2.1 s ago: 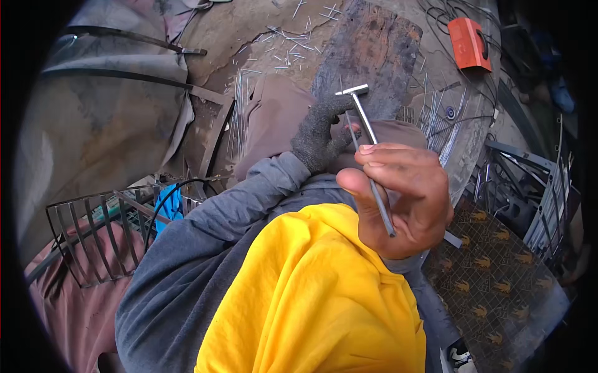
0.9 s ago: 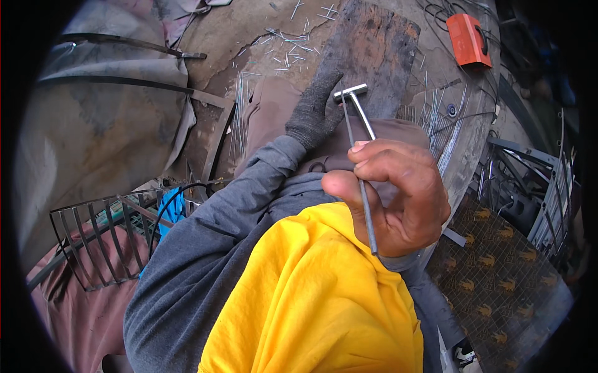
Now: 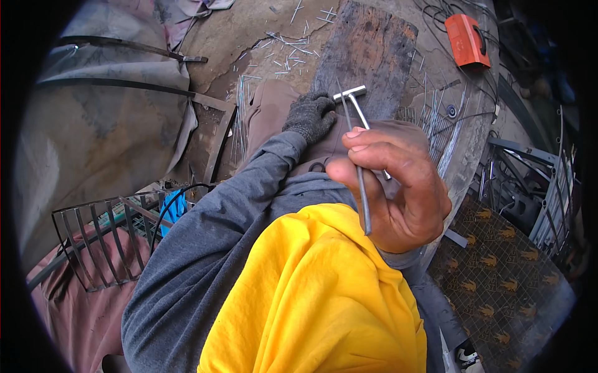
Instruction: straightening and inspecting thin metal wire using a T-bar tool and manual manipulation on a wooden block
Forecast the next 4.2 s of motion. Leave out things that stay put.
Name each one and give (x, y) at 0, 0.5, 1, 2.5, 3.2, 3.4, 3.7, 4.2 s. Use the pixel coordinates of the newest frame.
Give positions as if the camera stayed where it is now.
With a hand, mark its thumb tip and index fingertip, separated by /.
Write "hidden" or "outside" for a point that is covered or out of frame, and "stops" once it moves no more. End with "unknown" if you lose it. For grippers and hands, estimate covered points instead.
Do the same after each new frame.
steel T-shaped hammer: (360, 112) (360, 112) (360, 112) (360, 112) (312, 97) (298, 87) (305, 72) (386, 111)
thin metal wire: (353, 138) (341, 140) (444, 142) hidden hidden hidden hidden hidden
left hand: (333, 115)/(330, 107) (332, 115)/(331, 108) (319, 120)/(320, 111) (326, 109)/(320, 105) (331, 117)/(331, 101) (267, 75)/(271, 69) (236, 123)/(235, 126) (258, 130)/(252, 132)
right hand: (329, 168)/(365, 153) (331, 177)/(352, 163) (429, 148)/(451, 145) (411, 211)/(410, 210) (358, 133)/(368, 114) (370, 133)/(379, 125) (375, 134)/(384, 126) (395, 147)/(403, 149)

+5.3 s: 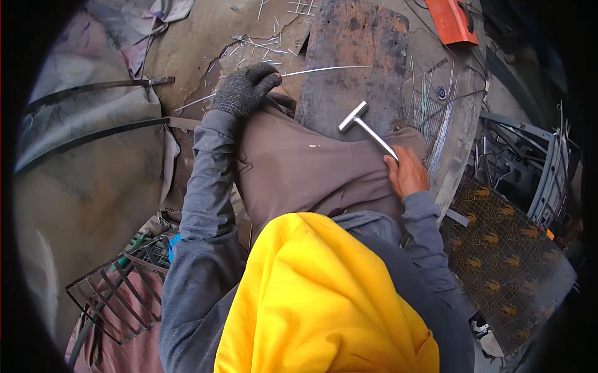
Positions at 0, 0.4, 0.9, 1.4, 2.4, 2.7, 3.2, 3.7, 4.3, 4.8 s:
steel T-shaped hammer: (367, 130) (372, 138) (371, 127) (357, 100) (365, 103) (368, 95) (364, 93) (367, 96) (364, 99) (366, 102)
thin metal wire: (276, 76) (277, 83) stops
left hand: (275, 79)/(269, 74) (283, 88)/(279, 81) (279, 90)/(276, 88) (285, 93)/(279, 88) stops
right hand: (387, 155)/(394, 148) (388, 166)/(395, 160) (387, 158)/(391, 154) (374, 127)/(375, 130) (378, 138)/(375, 141) (381, 138)/(375, 135) (378, 137)/(375, 133) (377, 136)/(376, 137) (376, 135)/(377, 141) (375, 135)/(377, 144)

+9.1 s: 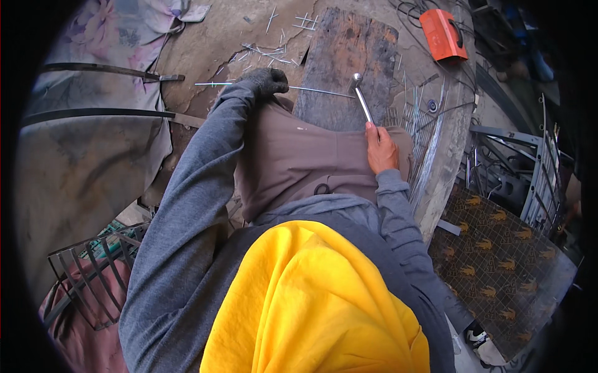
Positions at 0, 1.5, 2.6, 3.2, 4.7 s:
steel T-shaped hammer: (362, 98) (343, 99) (350, 105) hidden (355, 97)
thin metal wire: (278, 87) (278, 85) (320, 100) (327, 120) (380, 106)
left hand: (283, 89)/(282, 86) (285, 88)/(281, 86) (337, 94)/(331, 81) (323, 171)/(318, 170) (379, 108)/(390, 113)
right hand: (369, 125)/(372, 135) (354, 120)/(361, 132) (361, 130)/(363, 141) unknown

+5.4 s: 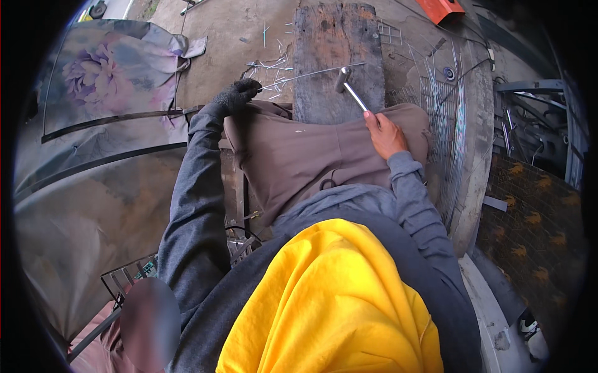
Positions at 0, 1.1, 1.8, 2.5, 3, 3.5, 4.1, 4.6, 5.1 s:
steel T-shaped hammer: (352, 92) (403, 62) (389, 80) (366, 84) (354, 90) (343, 84) (318, 92) (331, 85) (362, 99)
thin metal wire: (292, 78) (303, 91) (303, 90) (295, 92) (302, 90) (304, 88) (306, 87) (307, 88) (296, 52)
left hand: (255, 93)/(259, 89) (270, 99)/(271, 99) (272, 99)/(271, 99) (272, 100)/(273, 98) (274, 99)/(273, 97) (274, 98)/(273, 93) (275, 97)/(274, 93) (275, 99)/(275, 95) (279, 78)/(278, 76)
right hand: (367, 115)/(373, 127) (408, 97)/(405, 105) (394, 108)/(399, 117) (380, 109)/(389, 118) (367, 108)/(379, 119) (352, 108)/(365, 116) (332, 109)/(347, 115) (347, 109)/(360, 118) (378, 123)/(388, 131)

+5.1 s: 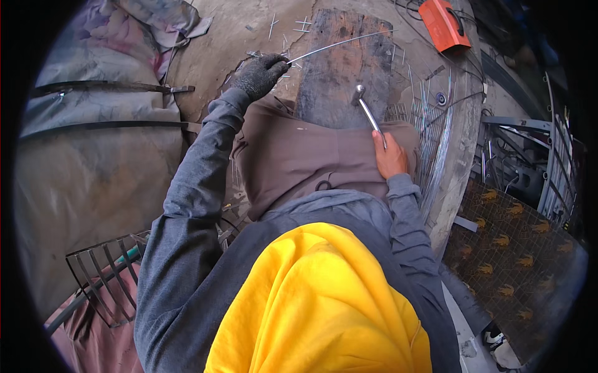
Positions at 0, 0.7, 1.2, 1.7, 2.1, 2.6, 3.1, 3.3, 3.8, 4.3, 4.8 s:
steel T-shaped hammer: (365, 109) (372, 118) (367, 108) (368, 107) (368, 106) (370, 107) (367, 106) (367, 103) (352, 100) (343, 98) (364, 100)
thin metal wire: (315, 51) (373, 102) (358, 89) (358, 86) (361, 88) (345, 64) (326, 88) stops
left hand: (293, 73)/(291, 70) (364, 96)/(380, 96) (359, 96)/(371, 84) (354, 97)/(367, 84) (351, 83)/(373, 85) (307, 73)/(308, 68) (287, 92)/(287, 86) (293, 94)/(292, 88) unknown
right hand: (377, 135)/(383, 144) (376, 131)/(379, 139) (376, 129)/(379, 141) (378, 129)/(380, 140) (378, 129)/(380, 140) (380, 129)/(381, 141) (379, 130)/(380, 140) (377, 130)/(381, 135) (362, 122)/(369, 127) (355, 122)/(364, 129) (371, 124)/(376, 130)

